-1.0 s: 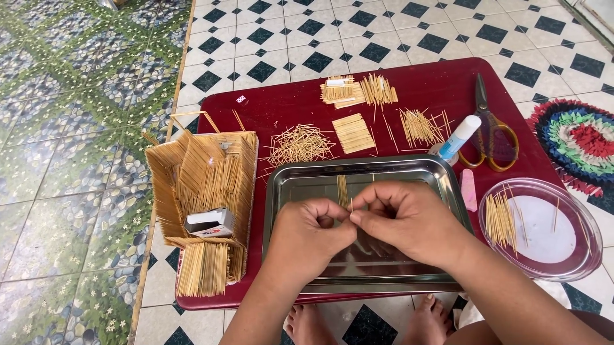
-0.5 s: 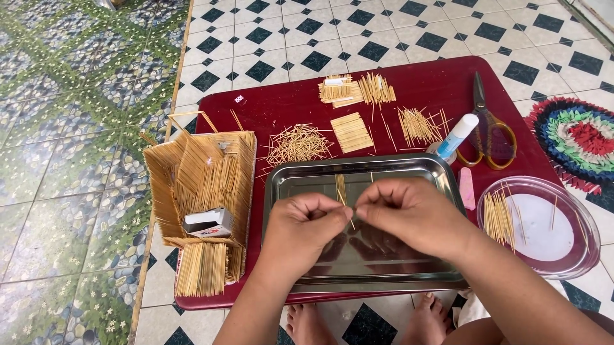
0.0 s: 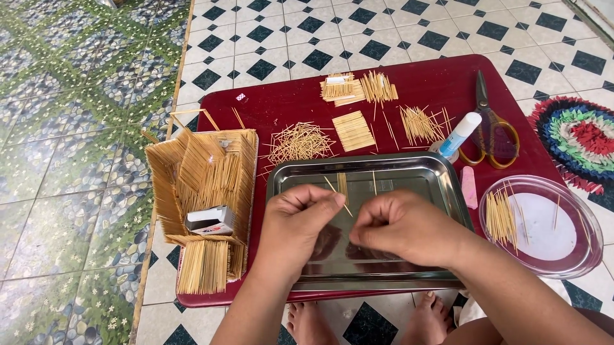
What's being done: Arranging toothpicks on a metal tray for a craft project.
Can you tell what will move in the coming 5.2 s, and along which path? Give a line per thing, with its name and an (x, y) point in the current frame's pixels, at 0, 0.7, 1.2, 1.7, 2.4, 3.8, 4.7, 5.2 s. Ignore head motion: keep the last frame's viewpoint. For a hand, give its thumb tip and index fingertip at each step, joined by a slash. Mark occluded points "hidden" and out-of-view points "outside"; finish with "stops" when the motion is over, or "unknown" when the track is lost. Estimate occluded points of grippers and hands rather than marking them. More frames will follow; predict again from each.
single wooden toothpick: (339, 196) (358, 216) (347, 204) (354, 214) (343, 200) (349, 213) (349, 212) (345, 201)
left hand: (339, 201)/(341, 202) (359, 228)/(358, 227) (351, 208)/(352, 207) (355, 229)/(354, 231) (344, 208)/(347, 205) (352, 217)/(348, 224) (351, 213)/(348, 219) (343, 200)/(344, 209)
right hand: (358, 239)/(359, 242) (371, 186)/(364, 191) (358, 224)/(357, 229) (358, 219)/(354, 220) (358, 239)/(356, 239) (357, 248)/(346, 185) (357, 247)/(347, 183) (359, 228)/(357, 195)

